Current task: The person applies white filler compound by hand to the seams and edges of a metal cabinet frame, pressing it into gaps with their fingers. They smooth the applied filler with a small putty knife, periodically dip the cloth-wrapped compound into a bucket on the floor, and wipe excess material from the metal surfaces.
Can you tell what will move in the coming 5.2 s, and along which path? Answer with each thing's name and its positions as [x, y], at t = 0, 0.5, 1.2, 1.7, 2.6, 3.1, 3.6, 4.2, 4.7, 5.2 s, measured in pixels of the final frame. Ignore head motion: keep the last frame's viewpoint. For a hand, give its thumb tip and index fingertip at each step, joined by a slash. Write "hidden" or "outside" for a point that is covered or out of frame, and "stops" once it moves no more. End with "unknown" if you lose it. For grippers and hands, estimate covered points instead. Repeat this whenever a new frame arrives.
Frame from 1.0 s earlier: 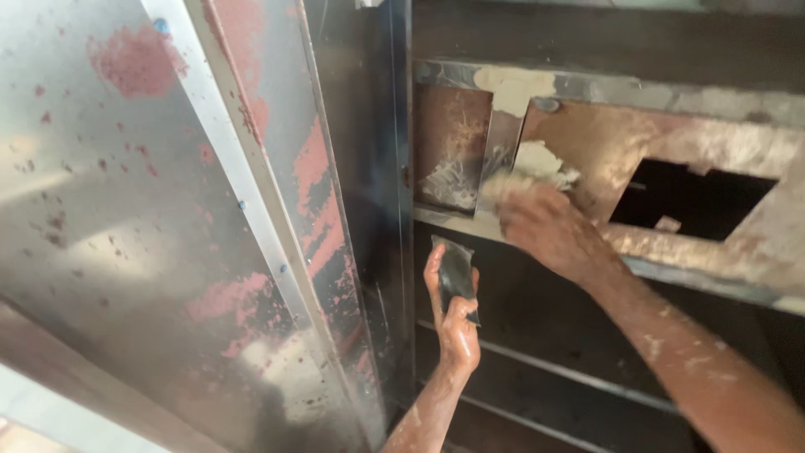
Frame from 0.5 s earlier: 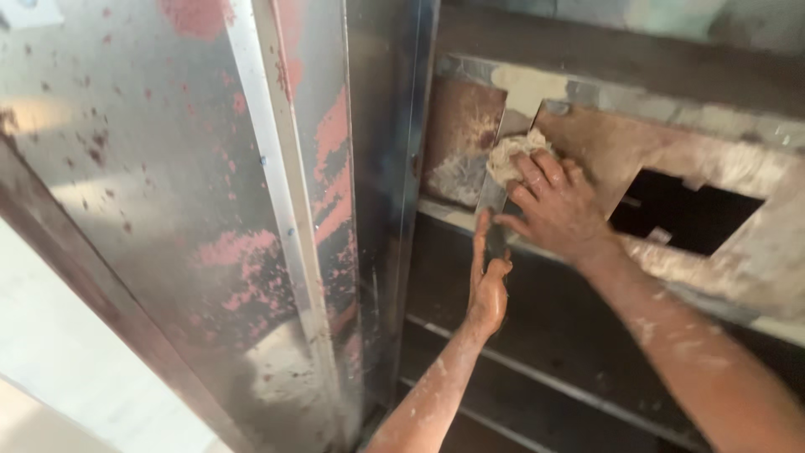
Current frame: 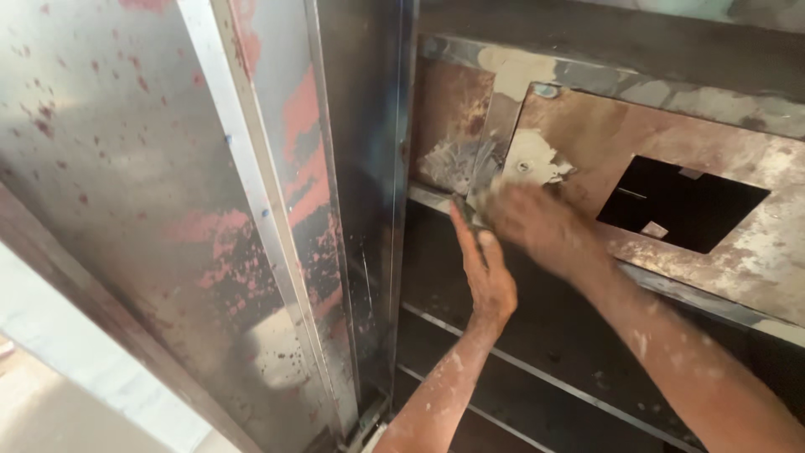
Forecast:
dark sandpaper piece: [470, 216] [578, 185] [574, 159] [583, 166] [576, 187] [587, 175] [542, 227] [480, 184] [515, 215] [492, 175]
crumpled beige cloth: [499, 198] [542, 312] [584, 67] [644, 14] [668, 16] [653, 37] [658, 34] [663, 30] hidden hidden
left hand: [481, 233]/[450, 206] [616, 229]/[598, 172] [632, 192]/[586, 146] [646, 180]/[592, 130] [600, 197]/[590, 157] [574, 219]/[598, 184] [566, 257]/[563, 218] [552, 205]/[503, 182] [591, 209]/[513, 178] [547, 226]/[512, 168]
right hand: [522, 228]/[495, 209] [526, 321]/[543, 303] [612, 102]/[580, 86] [627, 30]/[641, 3] [643, 29]/[649, 24] [631, 46]/[646, 40] unknown

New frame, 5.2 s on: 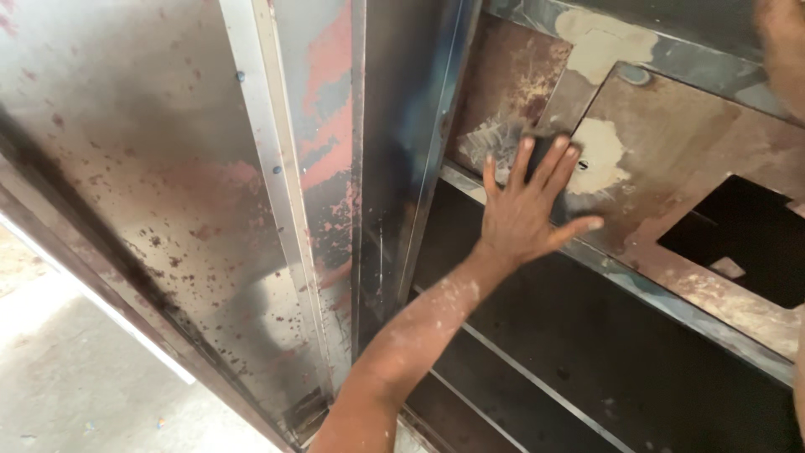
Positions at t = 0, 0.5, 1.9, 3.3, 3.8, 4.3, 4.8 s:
dark sandpaper piece: [543, 161] [535, 147] [539, 162] [573, 233] [528, 180] [550, 202] [547, 191]
left hand: [595, 229]/[569, 156] [597, 226]/[579, 145] [607, 226]/[580, 144] [642, 282]/[588, 206] [630, 234]/[547, 174] [647, 256]/[590, 186] [590, 225]/[573, 183]
right hand: [713, 42]/[706, 48] [720, 38]/[709, 44] [755, 12]/[734, 23] [738, 52]/[726, 40] [725, 59]/[719, 43] [722, 73]/[717, 49] [732, 74]/[733, 37]

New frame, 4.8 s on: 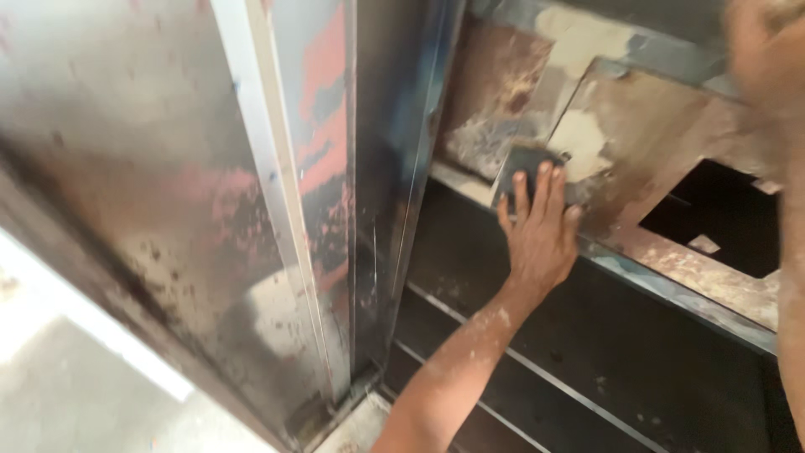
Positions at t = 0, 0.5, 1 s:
dark sandpaper piece: [530, 180] [450, 232] [507, 277]
crumpled beige cloth: hidden [509, 226] [517, 306]
left hand: [572, 211]/[554, 172] [439, 242]/[448, 238] [501, 294]/[529, 296]
right hand: [694, 62]/[694, 27] [523, 266]/[505, 248] [483, 313]/[518, 276]

